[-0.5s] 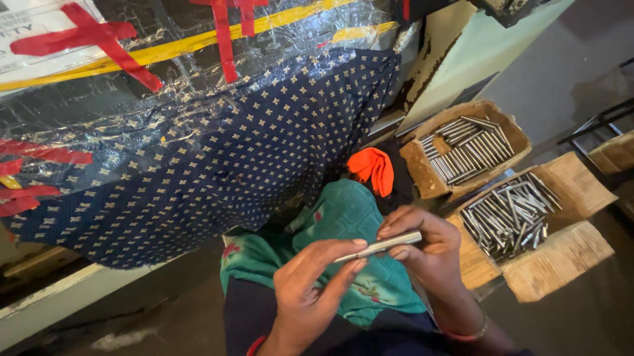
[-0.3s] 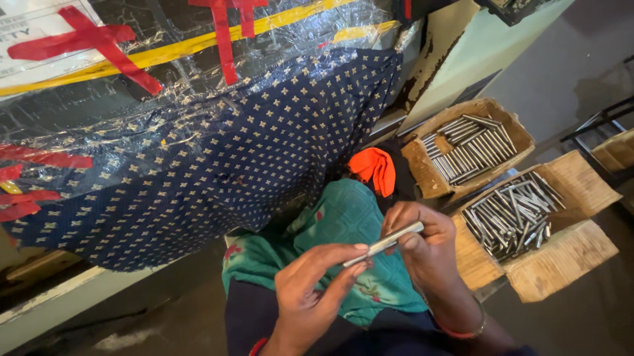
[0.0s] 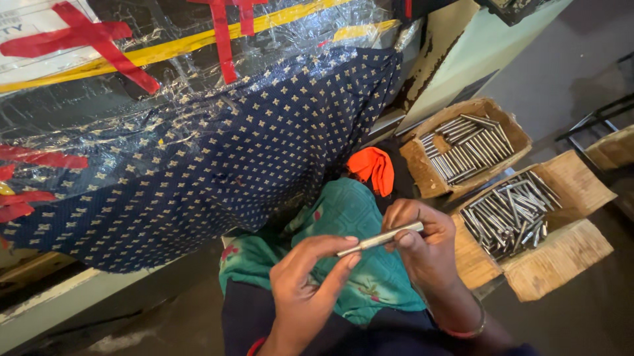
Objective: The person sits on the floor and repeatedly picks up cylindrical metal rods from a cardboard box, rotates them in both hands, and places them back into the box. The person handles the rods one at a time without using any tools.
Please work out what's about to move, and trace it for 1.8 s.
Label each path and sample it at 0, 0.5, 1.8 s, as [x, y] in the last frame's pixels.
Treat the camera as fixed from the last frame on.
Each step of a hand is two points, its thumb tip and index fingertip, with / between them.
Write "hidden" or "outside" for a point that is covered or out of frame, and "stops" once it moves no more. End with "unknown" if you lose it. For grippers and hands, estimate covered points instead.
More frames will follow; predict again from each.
cylindrical metal rod: [380, 239] [376, 240] [424, 26]
left hand: [355, 256]/[349, 241] [354, 257]/[346, 247] [255, 216]/[254, 201]
right hand: [403, 238]/[398, 239] [394, 239]/[390, 234] outside

